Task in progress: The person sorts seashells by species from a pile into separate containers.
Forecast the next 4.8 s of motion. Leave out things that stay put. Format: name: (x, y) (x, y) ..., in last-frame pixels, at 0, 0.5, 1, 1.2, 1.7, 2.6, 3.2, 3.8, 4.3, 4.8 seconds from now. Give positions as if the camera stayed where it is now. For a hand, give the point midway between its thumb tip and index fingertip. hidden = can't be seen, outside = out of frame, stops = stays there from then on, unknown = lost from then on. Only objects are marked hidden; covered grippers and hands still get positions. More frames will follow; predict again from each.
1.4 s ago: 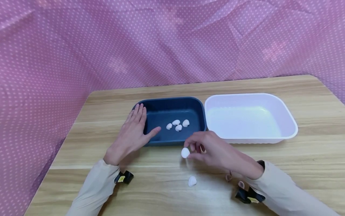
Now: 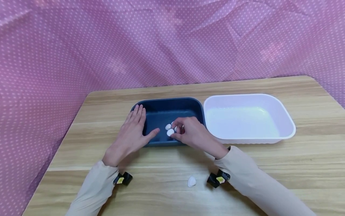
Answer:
white seashell: (191, 182) (191, 182) (191, 182) (191, 182) (191, 182) (193, 178) (193, 179) (190, 166) (188, 160) (185, 154)
right hand: (169, 133) (168, 129) (180, 134) (185, 146) (189, 176) (191, 177) (191, 178) (189, 168) (187, 162) (185, 155)

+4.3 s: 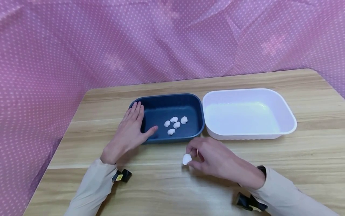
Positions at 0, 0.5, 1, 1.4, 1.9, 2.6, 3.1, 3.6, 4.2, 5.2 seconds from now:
white seashell: (187, 159) (184, 152) (177, 141) (172, 130) (167, 122) (166, 113) (167, 119) (166, 116) stops
right hand: (186, 160) (184, 154) (176, 142) (171, 131) (166, 122) (165, 114) (166, 113) (178, 114) (206, 139) (232, 180)

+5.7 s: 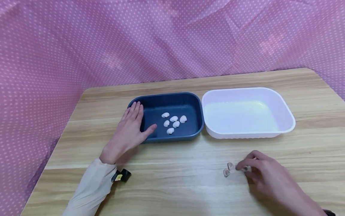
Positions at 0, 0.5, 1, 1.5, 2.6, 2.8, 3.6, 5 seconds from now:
small white and brown seashell: (246, 169) (242, 171) (242, 172) (241, 172) (247, 150) (248, 142) (245, 119) (237, 118)
right hand: (239, 172) (241, 173) (237, 173) (237, 172) (244, 151) (247, 144) (244, 120) (236, 119)

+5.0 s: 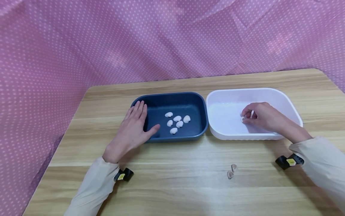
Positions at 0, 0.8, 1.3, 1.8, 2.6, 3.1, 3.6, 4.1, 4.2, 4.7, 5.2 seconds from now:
small tan seashell: (230, 175) (230, 175) (230, 175) (230, 175) (230, 175) (231, 174) (229, 172) (234, 165) (236, 161) (247, 145) (254, 130)
right hand: (240, 120) (243, 120) (243, 131) (240, 148) (225, 174) (226, 176) (225, 173) (231, 167) (233, 164) (245, 148) (253, 132)

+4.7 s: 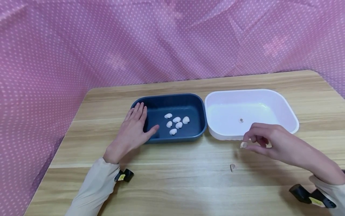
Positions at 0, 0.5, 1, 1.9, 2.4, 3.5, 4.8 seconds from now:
small tan seashell: (244, 145) (251, 130) (251, 119) (247, 122) stops
right hand: (242, 147) (250, 132) (251, 121) (245, 123) (245, 124) (248, 128) (228, 169)

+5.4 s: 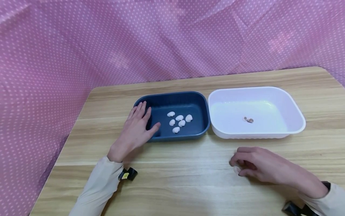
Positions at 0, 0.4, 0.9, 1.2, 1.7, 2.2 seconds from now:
small tan seashell: (237, 170) (238, 167) (239, 165) (239, 165) (243, 158) (253, 131)
right hand: (231, 171) (233, 169) (235, 166) (236, 165) (240, 159) (251, 134)

